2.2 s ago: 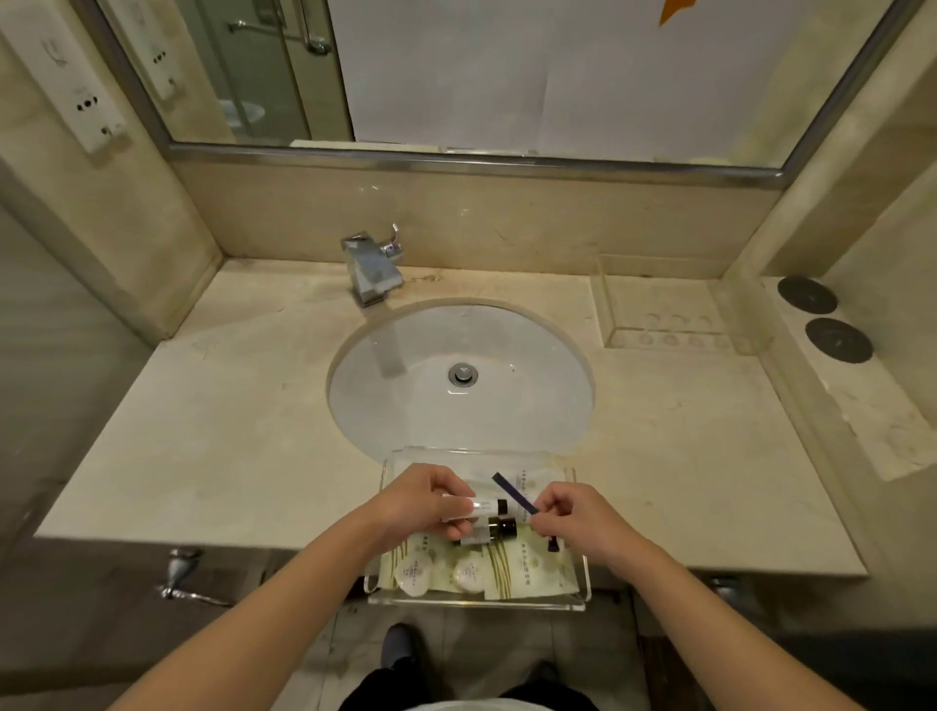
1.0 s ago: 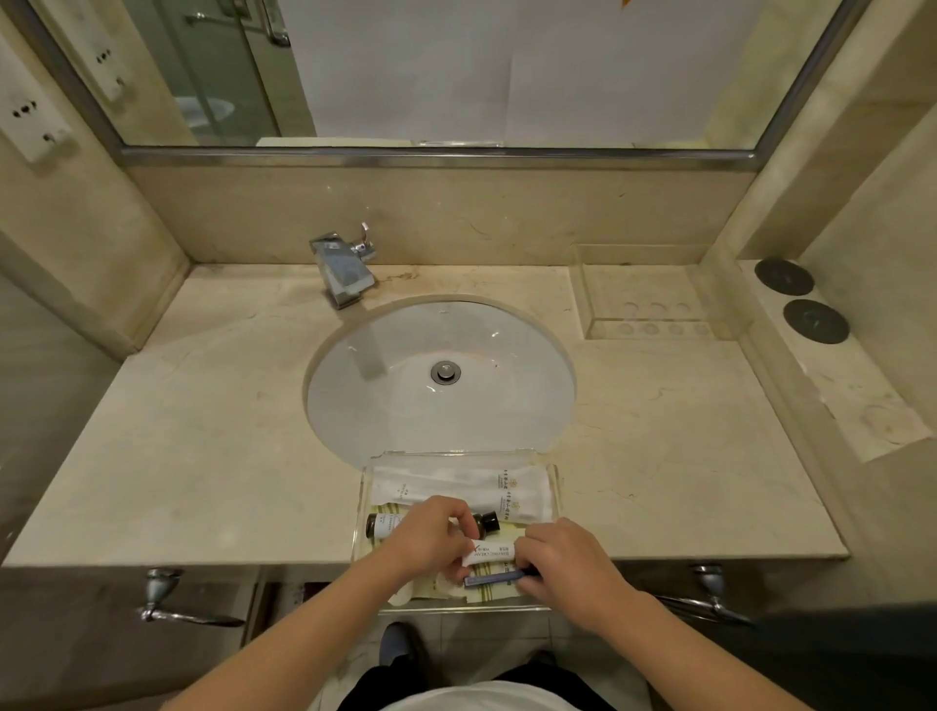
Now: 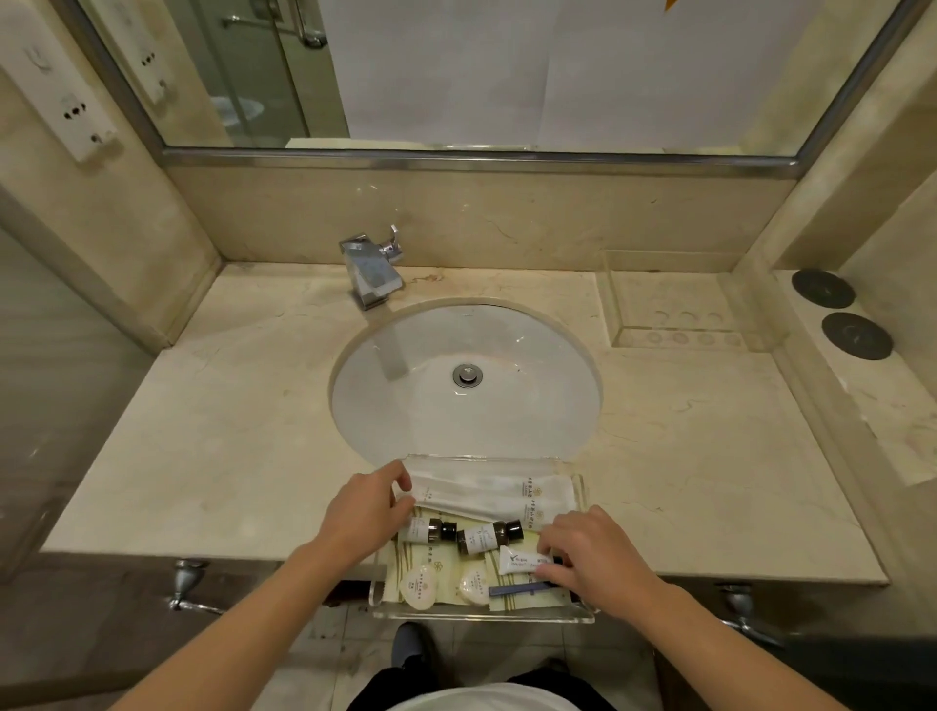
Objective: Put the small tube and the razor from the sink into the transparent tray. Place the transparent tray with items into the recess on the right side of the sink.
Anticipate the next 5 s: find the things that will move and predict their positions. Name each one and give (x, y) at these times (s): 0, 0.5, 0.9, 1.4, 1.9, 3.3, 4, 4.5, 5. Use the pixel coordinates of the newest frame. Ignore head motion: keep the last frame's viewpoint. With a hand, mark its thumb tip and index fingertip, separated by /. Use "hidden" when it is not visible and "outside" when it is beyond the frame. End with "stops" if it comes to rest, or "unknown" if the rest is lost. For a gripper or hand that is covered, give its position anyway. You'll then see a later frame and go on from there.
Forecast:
small white tube: (523, 561) (519, 561) (515, 561) (515, 561) (515, 561) (588, 465) (780, 410) (804, 410) (762, 379)
dark blue razor: (527, 588) (522, 583) (522, 583) (522, 583) (522, 583) (584, 483) (780, 422) (802, 422) (761, 388)
transparent toiletry tray: (485, 538) (485, 538) (485, 538) (485, 538) (485, 538) (528, 450) (690, 404) (717, 406) (678, 381)
small dark bottle with white label: (426, 531) (416, 530) (419, 531) (419, 531) (419, 531) (467, 427) (639, 379) (669, 374) (630, 355)
small dark bottle with white label: (486, 538) (481, 538) (473, 533) (482, 540) (482, 540) (528, 452) (691, 404) (719, 402) (677, 377)
long white packet: (489, 493) (489, 493) (475, 489) (476, 496) (473, 496) (536, 411) (706, 367) (738, 368) (695, 346)
left hand: (411, 492)/(409, 488) (413, 529)/(418, 508) (416, 494)/(422, 465) (403, 485)/(400, 495) (405, 481)/(391, 466) (449, 393)/(457, 403) (611, 353)/(611, 362) (649, 352)/(653, 360) (596, 343)/(599, 355)
right hand: (526, 560)/(532, 543) (476, 530)/(487, 512) (466, 520)/(478, 499) (476, 500)/(469, 482) (511, 486)/(504, 476) (636, 430)/(635, 454) (775, 404)/(758, 413) (795, 422)/(778, 417) (753, 397)/(743, 369)

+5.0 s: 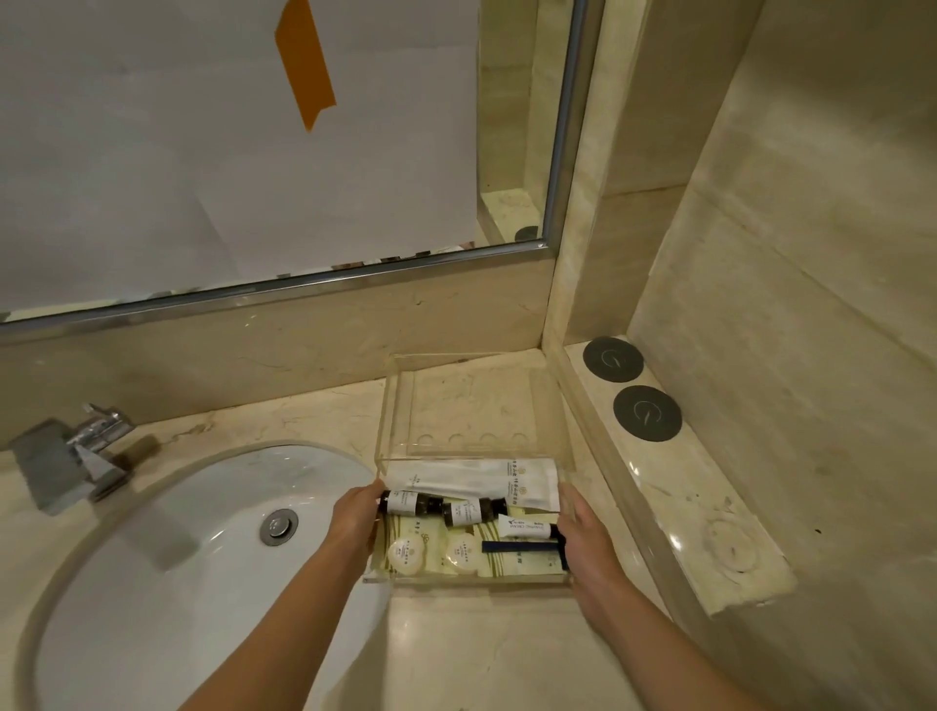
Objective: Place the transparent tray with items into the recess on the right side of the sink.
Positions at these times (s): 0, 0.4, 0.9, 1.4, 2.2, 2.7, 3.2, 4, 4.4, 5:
small white tube: (527, 529) (518, 502) (516, 506) hidden hidden (517, 480) (517, 452) (521, 451) (517, 453) (514, 424)
dark blue razor: (524, 547) (514, 516) (515, 522) (489, 531) (550, 510) (515, 493) (516, 467) (519, 467) (517, 470) (517, 437)
transparent toiletry tray: (471, 517) (470, 490) (473, 498) (470, 505) (473, 490) (469, 468) (469, 445) (474, 446) (473, 447) (471, 415)
small dark bottle with white label: (408, 503) (407, 479) (410, 486) (410, 493) (412, 480) (413, 459) (416, 440) (419, 441) (418, 441) (420, 413)
small dark bottle with white label: (471, 512) (467, 486) (470, 492) (468, 500) (466, 482) (468, 460) (471, 439) (472, 440) (471, 441) (472, 414)
long white packet: (471, 481) (470, 452) (471, 459) (469, 463) (472, 453) (471, 434) (470, 414) (473, 414) (472, 415) (471, 389)
left hand: (382, 484)/(392, 494) (397, 490)/(396, 496) (402, 501)/(391, 518) (403, 499)/(391, 522) (408, 490)/(400, 510) (412, 473)/(392, 491) (407, 459)/(390, 464) (405, 493)/(404, 483) (386, 495)/(385, 478) (394, 468)/(382, 453)
right hand: (556, 514)/(540, 483) (550, 482)/(545, 484) (543, 497)/(571, 483) (492, 504)/(497, 485) (478, 511)/(476, 503) (569, 511)/(582, 513) (549, 480)/(539, 485) (543, 493)/(543, 482) (544, 496)/(541, 489) (536, 469)/(532, 465)

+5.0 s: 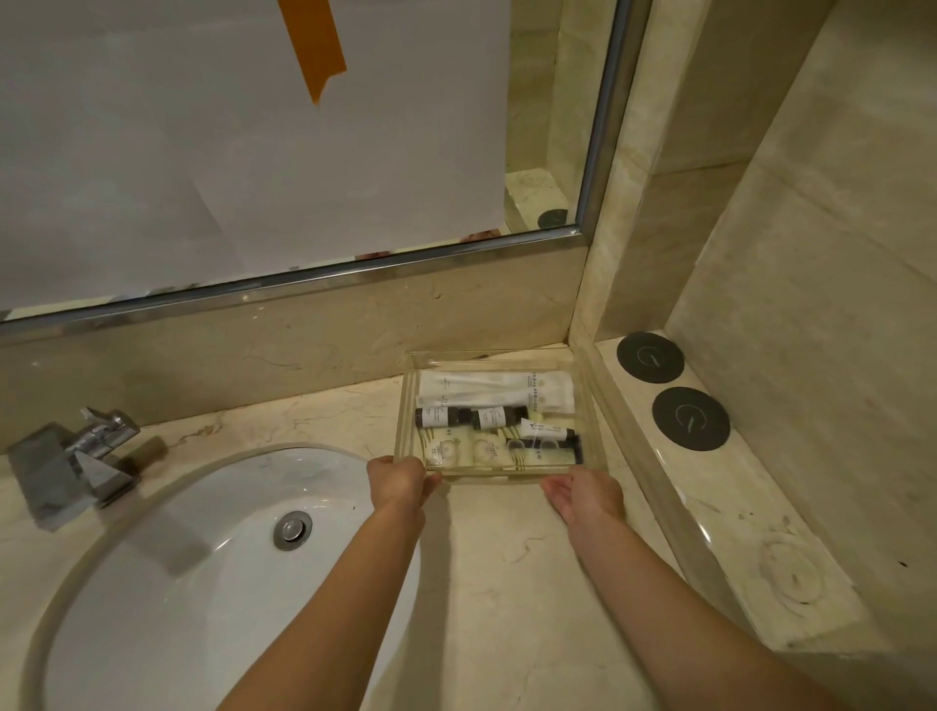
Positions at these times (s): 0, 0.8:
small white tube: (545, 431) (558, 399)
dark blue razor: (548, 444) (561, 409)
transparent toiletry tray: (496, 419) (510, 401)
small dark bottle with white label: (441, 416) (457, 406)
small dark bottle with white label: (496, 418) (509, 395)
long white packet: (495, 390) (499, 369)
left hand: (413, 476)/(399, 458) (451, 447)/(443, 448)
right hand: (567, 478)/(563, 474) (554, 444)/(563, 431)

